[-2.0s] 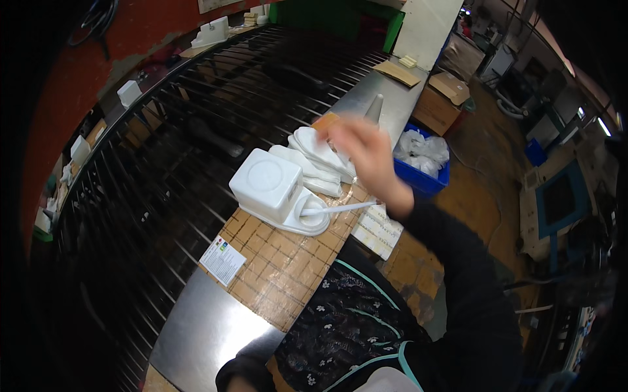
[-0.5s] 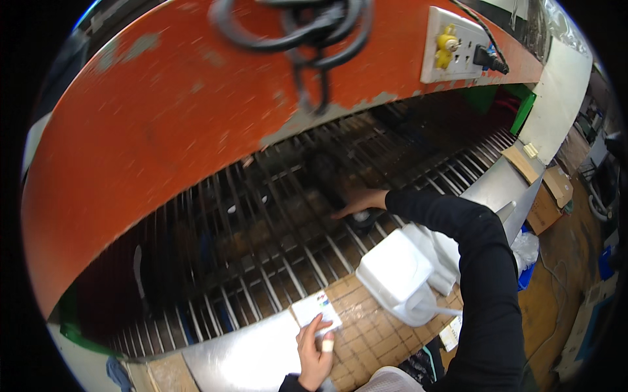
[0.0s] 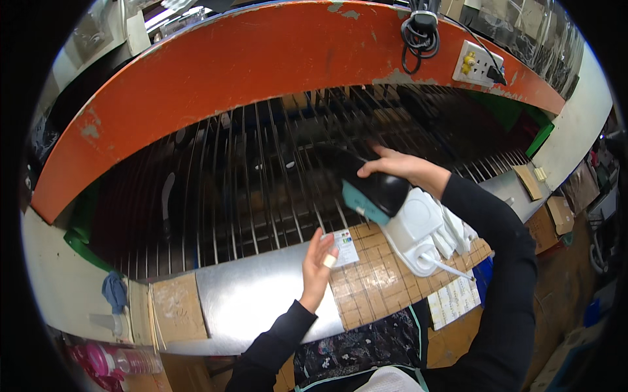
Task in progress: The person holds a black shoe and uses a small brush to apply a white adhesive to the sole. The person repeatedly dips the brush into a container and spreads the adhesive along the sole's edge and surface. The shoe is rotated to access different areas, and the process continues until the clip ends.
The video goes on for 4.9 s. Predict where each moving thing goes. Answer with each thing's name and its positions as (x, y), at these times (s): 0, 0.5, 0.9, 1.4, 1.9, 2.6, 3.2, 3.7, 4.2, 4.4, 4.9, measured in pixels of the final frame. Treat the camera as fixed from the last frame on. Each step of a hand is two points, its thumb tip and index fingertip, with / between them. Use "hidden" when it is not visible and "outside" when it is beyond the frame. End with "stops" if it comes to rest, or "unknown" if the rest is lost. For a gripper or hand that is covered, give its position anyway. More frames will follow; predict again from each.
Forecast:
black shoe on a teal last: (365, 182) (317, 338) (309, 308) (311, 304) (324, 322) (286, 324) (251, 320) (256, 324) (247, 319) (239, 316) (233, 305)
small white glue brush: (446, 267) (446, 267) (451, 262) (448, 262) (444, 261) (443, 259) (444, 257) (441, 255) (442, 255) (442, 261) (445, 260)
left hand: (337, 251)/(322, 229) (320, 368)/(294, 301) (296, 333)/(297, 300) (294, 331)/(294, 292) (301, 374)/(264, 276) (281, 358)/(241, 292) (273, 332)/(233, 298) (247, 323)/(222, 289) (230, 309)/(215, 279) (204, 308)/(216, 281) (248, 301)/(233, 291)
right hand: (360, 175)/(370, 143) (415, 281)/(419, 261) (440, 271)/(443, 260) (450, 267)/(451, 262) (447, 263)/(450, 260) (448, 263)/(450, 258) (453, 259)/(454, 256) (448, 260)/(450, 258) (449, 258)/(449, 256) (449, 262)/(449, 261) (449, 266)/(451, 263)

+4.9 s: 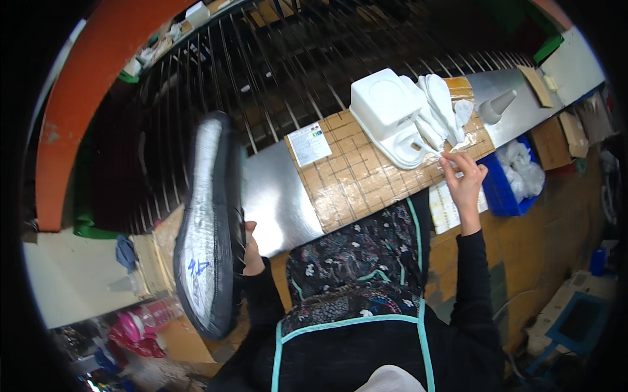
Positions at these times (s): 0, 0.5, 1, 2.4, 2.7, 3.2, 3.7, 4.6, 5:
black shoe on a teal last: (211, 225) (263, 202) (263, 210) (265, 204) (265, 203) (264, 203) (262, 198) (264, 201) (264, 194)
small white glue brush: (436, 153) (429, 162) (435, 170) (436, 167) (437, 167) (435, 164) (433, 160) (433, 159) (429, 149)
left hand: (233, 219)/(217, 212) (257, 238)/(259, 198) (249, 249)/(255, 208) (254, 240)/(257, 203) (254, 240)/(257, 201) (253, 238)/(257, 201) (254, 232)/(258, 197) (253, 234)/(257, 199) (258, 226)/(262, 194)
right hand: (442, 161)/(444, 158) (436, 170)/(440, 164) (440, 177)/(445, 170) (441, 173)/(445, 168) (440, 173)/(445, 168) (439, 169)/(444, 163) (438, 166)/(442, 160) (438, 166)/(442, 160) (439, 160)/(441, 153)

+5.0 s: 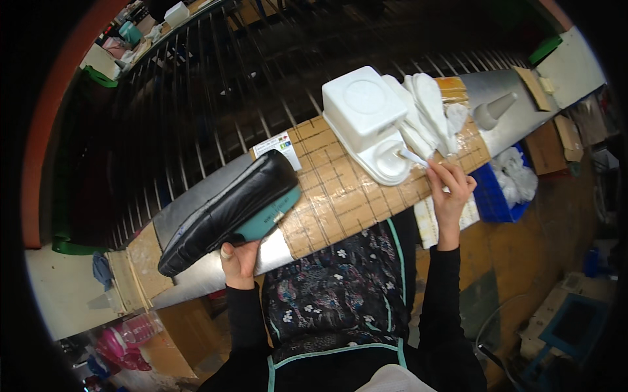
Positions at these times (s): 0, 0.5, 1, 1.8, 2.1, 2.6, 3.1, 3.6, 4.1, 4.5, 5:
black shoe on a teal last: (232, 213) (222, 240) (224, 241) (228, 226) (229, 223) (227, 224) (224, 238) (215, 225) (224, 247) (187, 228) (171, 252)
left hand: (224, 249)/(231, 211) (238, 270)/(222, 233) (243, 258)/(232, 236) (240, 271)/(223, 248) (239, 269)/(220, 245) (242, 265)/(222, 237) (241, 263)/(220, 229) (220, 257)/(215, 217) (204, 298)/(184, 228) (201, 296)/(164, 224) (168, 312)/(141, 259)
right hand: (428, 172)/(431, 164) (426, 169)/(426, 163) (425, 164)/(426, 157) (190, 321)/(158, 253) (215, 340)/(175, 264) (210, 328)/(166, 260) (242, 330)/(203, 300) (418, 197)/(422, 176) (421, 169)/(423, 161) (430, 169)/(433, 163) (426, 161)/(429, 157)

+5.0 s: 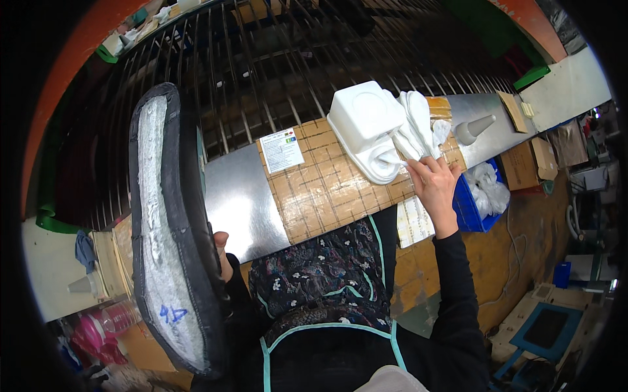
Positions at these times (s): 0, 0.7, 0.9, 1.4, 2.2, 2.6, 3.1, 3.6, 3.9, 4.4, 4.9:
black shoe on a teal last: (177, 230) (278, 206) (295, 203) (289, 210) (285, 222) (287, 221) (285, 218) (279, 212) (272, 209) (266, 205) (261, 204)
small white glue brush: (400, 163) (408, 169) (401, 162) (313, 199) (282, 130) (296, 136) (306, 165) (307, 187) (307, 199) (303, 215) (301, 234)
left hand: (168, 291)/(144, 237) (268, 217)/(236, 205) (292, 199)/(268, 195) (270, 223)/(252, 189) (284, 228)/(270, 236) (285, 228)/(271, 237) (280, 222)/(266, 227) (271, 215)/(257, 218) (266, 209)/(250, 214) (261, 205)/(250, 216) (261, 202)/(243, 214)
right hand: (410, 167)/(413, 164) (412, 173)/(413, 169) (417, 173)/(424, 163) (335, 205)/(333, 190) (312, 142)/(310, 124) (321, 142)/(317, 125) (330, 165)/(325, 151) (331, 184)/(326, 170) (332, 192)/(324, 181) (329, 205)/(322, 191) (329, 218)/(320, 208)

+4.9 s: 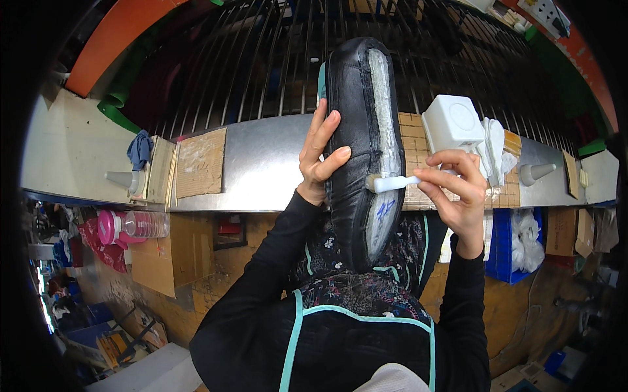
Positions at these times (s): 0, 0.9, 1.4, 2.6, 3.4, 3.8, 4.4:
black shoe on a teal last: (363, 153) (365, 147) (352, 144) (355, 148) (365, 149) (364, 154) (368, 150)
small white glue brush: (397, 182) (415, 168) (394, 195) (396, 193) (410, 214) (408, 183) (412, 190)
left hand: (359, 155)/(349, 152) (370, 150)/(339, 141) (370, 156)/(345, 138) (357, 144)/(351, 128) (367, 148)/(355, 114) (364, 150)/(359, 118) (366, 143)/(360, 110)
right hand: (418, 184)/(416, 169) (427, 180)/(427, 168) (406, 203)/(407, 191) (410, 199)/(410, 187) (419, 222)/(419, 210) (418, 193)/(420, 183) (422, 200)/(424, 188)

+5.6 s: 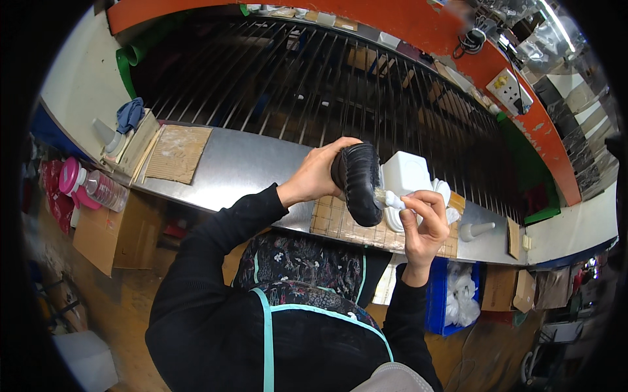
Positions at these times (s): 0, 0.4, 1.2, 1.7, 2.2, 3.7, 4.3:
black shoe on a teal last: (359, 182) (367, 188) (355, 224) (339, 245) (328, 216) (345, 201) (351, 199)
small white glue brush: (394, 201) (401, 193) (381, 221) (365, 215) (404, 231) (410, 210) (377, 184)
left hand: (349, 196)/(361, 145) (351, 220)/(365, 161) (334, 277)/(360, 251) (346, 227)/(358, 220) (319, 209)/(335, 189) (332, 187)/(343, 185) (346, 219)/(346, 181)
right hand: (396, 208)/(401, 197) (401, 196)/(407, 185) (387, 218)/(390, 206) (378, 212)/(379, 199) (407, 236)/(408, 230) (420, 222)/(425, 216) (384, 198)/(390, 189)

